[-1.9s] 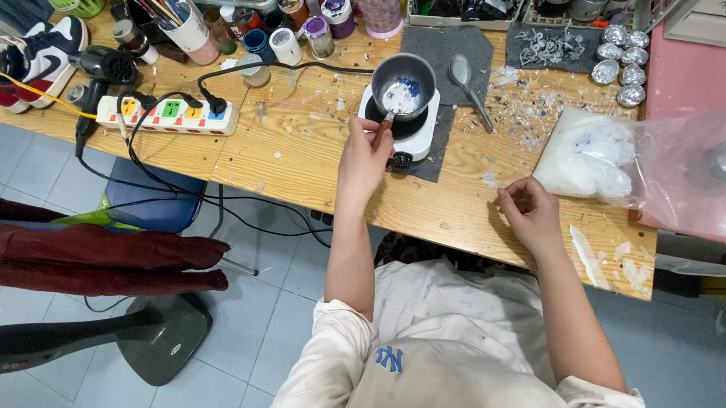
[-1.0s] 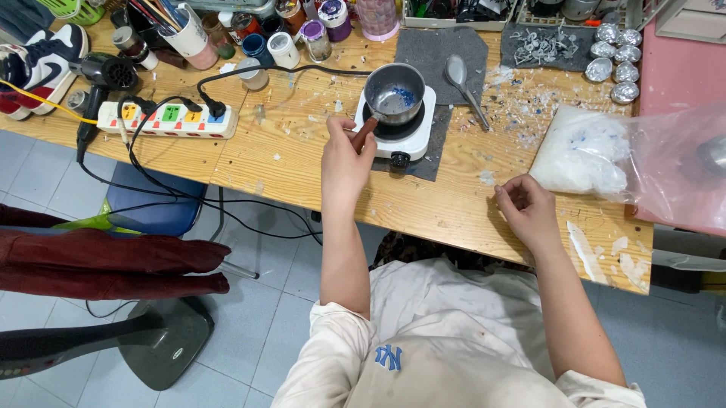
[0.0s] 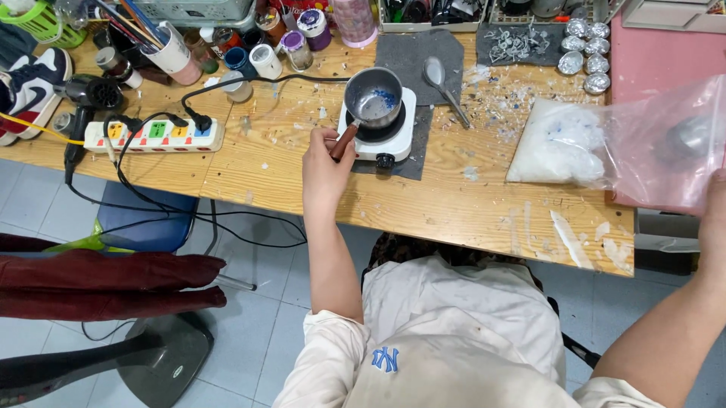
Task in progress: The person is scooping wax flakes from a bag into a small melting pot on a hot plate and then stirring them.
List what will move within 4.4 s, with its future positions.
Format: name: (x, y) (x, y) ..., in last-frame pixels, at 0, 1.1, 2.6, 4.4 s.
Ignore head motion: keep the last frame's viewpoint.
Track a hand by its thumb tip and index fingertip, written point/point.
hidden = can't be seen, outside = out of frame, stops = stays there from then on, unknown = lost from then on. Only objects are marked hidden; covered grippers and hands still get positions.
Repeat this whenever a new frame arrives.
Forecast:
small grey pot with wooden handle: (373, 99) (445, 118) (439, 125) (439, 125)
clear zip bag of wax flakes: (601, 145) (579, 129) (579, 107) (562, 71)
left hand: (350, 142)/(335, 134) (449, 169)/(430, 151) (552, 56)/(557, 61) (452, 71)/(495, 63)
right hand: (718, 180)/(705, 172) (667, 123)/(661, 122) (707, 54)/(692, 63) (685, 97)/(693, 46)

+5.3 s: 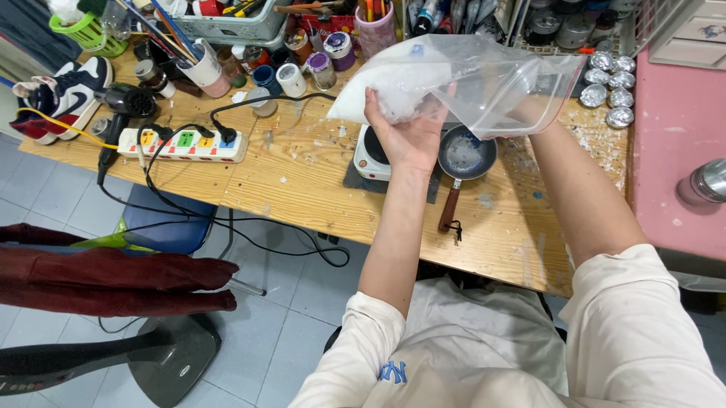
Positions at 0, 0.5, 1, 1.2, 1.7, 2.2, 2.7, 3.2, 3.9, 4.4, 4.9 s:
clear zip bag of wax flakes: (448, 82) (589, 131) (606, 182) (596, 178) (595, 175) (599, 162) (586, 157) (591, 150) (578, 159) (578, 159) (572, 157)
metal spoon: hidden hidden outside outside (687, 247) (667, 213) (644, 200) (625, 190) (588, 198) (579, 194) (606, 196)
left hand: (370, 93)/(394, 75) (481, 104)/(521, 98) (561, 149)/(587, 152) (567, 137)/(576, 148) (572, 115)/(570, 128) (563, 126)/(560, 107) (568, 135)/(568, 109) (599, 209)/(564, 176) (557, 226)/(554, 221) (551, 218)/(547, 213) (560, 225)/(545, 204)
right hand: (474, 72)/(480, 59) (679, 103)/(687, 94) outside outside (713, 259)/(681, 254) (692, 226)/(657, 216) (652, 227)/(631, 215) (620, 220)/(611, 207) (581, 243)/(577, 219) (581, 234)/(576, 207) (603, 243)/(593, 213)

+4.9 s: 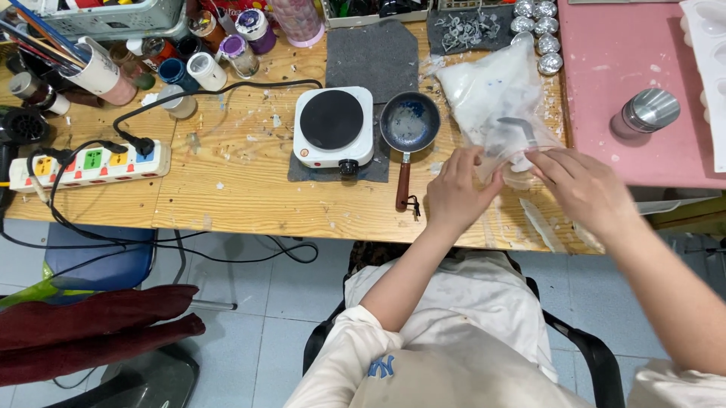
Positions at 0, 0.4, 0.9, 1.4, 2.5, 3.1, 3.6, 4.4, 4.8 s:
metal spoon: (526, 135) (492, 119) (479, 117) (519, 156) (558, 171) (541, 143) (431, 124) (556, 137) (538, 165)
left hand: (497, 173)/(480, 155) (480, 163)/(483, 137) (487, 164)/(487, 139) (487, 159)/(490, 139) (478, 147)/(491, 128) (488, 185)/(496, 152) (490, 186)/(482, 164) (486, 164)/(486, 144) (493, 151)/(493, 139)
right hand: (536, 183)/(523, 155) (507, 139)/(511, 138) (501, 122)/(491, 124) (549, 145)/(526, 152) (621, 165)/(591, 175) (625, 125)/(589, 146) (455, 121)/(449, 125) (655, 140)/(617, 150) (585, 169)/(567, 176)

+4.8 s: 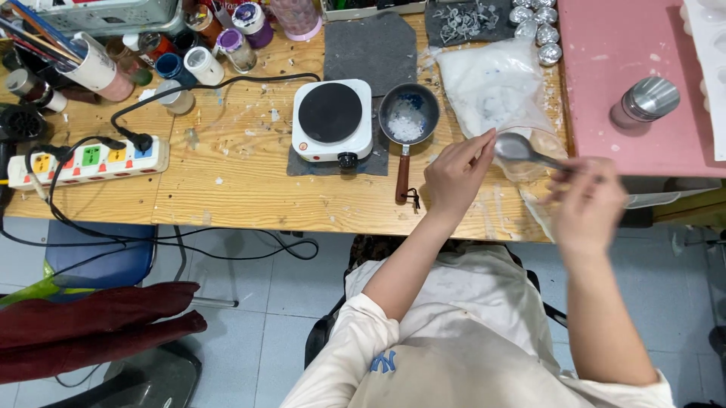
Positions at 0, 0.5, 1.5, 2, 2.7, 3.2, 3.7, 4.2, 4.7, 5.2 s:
metal spoon: (539, 158) (488, 126) (540, 169) (568, 175) (582, 190) (458, 112) (448, 108) (593, 170) (521, 157) (488, 106)
left hand: (493, 143)/(493, 131) (489, 158)/(488, 145) (496, 156)/(500, 145) (500, 155)/(501, 128) (493, 171)/(508, 127) (494, 180)/(499, 141) (494, 177)/(491, 142) (494, 170)/(501, 126) (493, 165)/(508, 125) (495, 172)/(509, 141)
right hand: (586, 161)/(568, 168) (496, 153)/(497, 149) (581, 174)/(557, 171) (634, 177)/(601, 185) (668, 192)/(623, 204) (499, 114)/(485, 116) (473, 130)/(466, 126) (678, 185)/(639, 187) (542, 170)/(531, 172) (499, 138)/(499, 125)

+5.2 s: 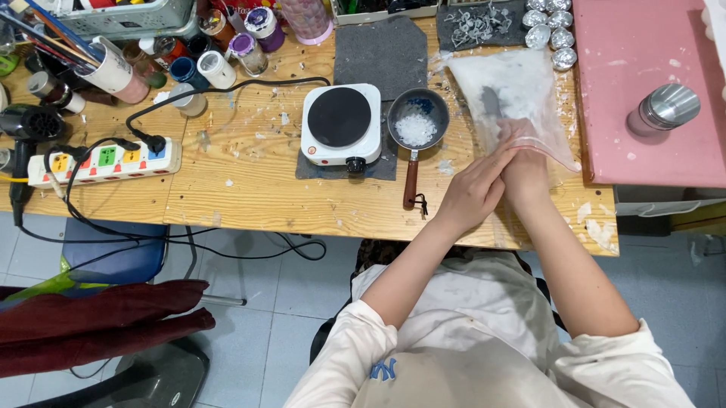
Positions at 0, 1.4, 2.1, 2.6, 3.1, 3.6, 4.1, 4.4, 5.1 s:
clear zip bag of wax flakes: (510, 100) (514, 102) (509, 106) (497, 94) (509, 100) (507, 104) (508, 101) (509, 99) (505, 93)
metal spoon: (493, 111) (557, 157) (581, 170) (474, 117) (445, 108) (602, 148) (564, 134) (543, 132) (498, 107)
left hand: (499, 178)/(514, 146) (498, 146)/(514, 103) (498, 154)/(510, 113) (507, 156)/(518, 130) (496, 168)/(495, 156) (500, 153)/(514, 111) (498, 148)/(510, 107) (499, 149)/(512, 106) (502, 149)/(516, 122)
right hand: (504, 143)/(504, 131) (611, 156)/(585, 162) (672, 165)/(629, 181) (535, 96)/(513, 109) (470, 135)/(463, 129) (687, 166)/(646, 178) (584, 158)/(576, 162) (554, 159)/(551, 161) (512, 138)/(514, 128)

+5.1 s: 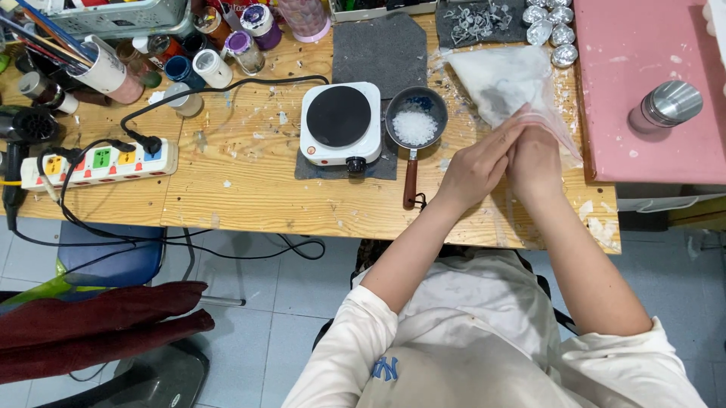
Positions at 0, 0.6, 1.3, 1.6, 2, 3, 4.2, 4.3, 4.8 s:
metal spoon: (501, 107) (503, 107) (552, 171) (561, 180) (573, 183) (466, 110) (495, 123) (497, 123) (483, 107)
left hand: (506, 150)/(522, 123) (508, 154)/(522, 125) (500, 143)/(518, 110) (503, 142)/(520, 107) (505, 142)/(510, 104) (503, 155)/(508, 130) (512, 154)/(533, 122) stops
right hand: (515, 139)/(517, 129) (533, 119)/(523, 119) (613, 179)/(586, 189) (642, 187)/(610, 197) (684, 196)/(642, 208) (512, 130)/(501, 130) (531, 137)/(532, 147) (529, 133)/(533, 144) (514, 150)/(513, 133)

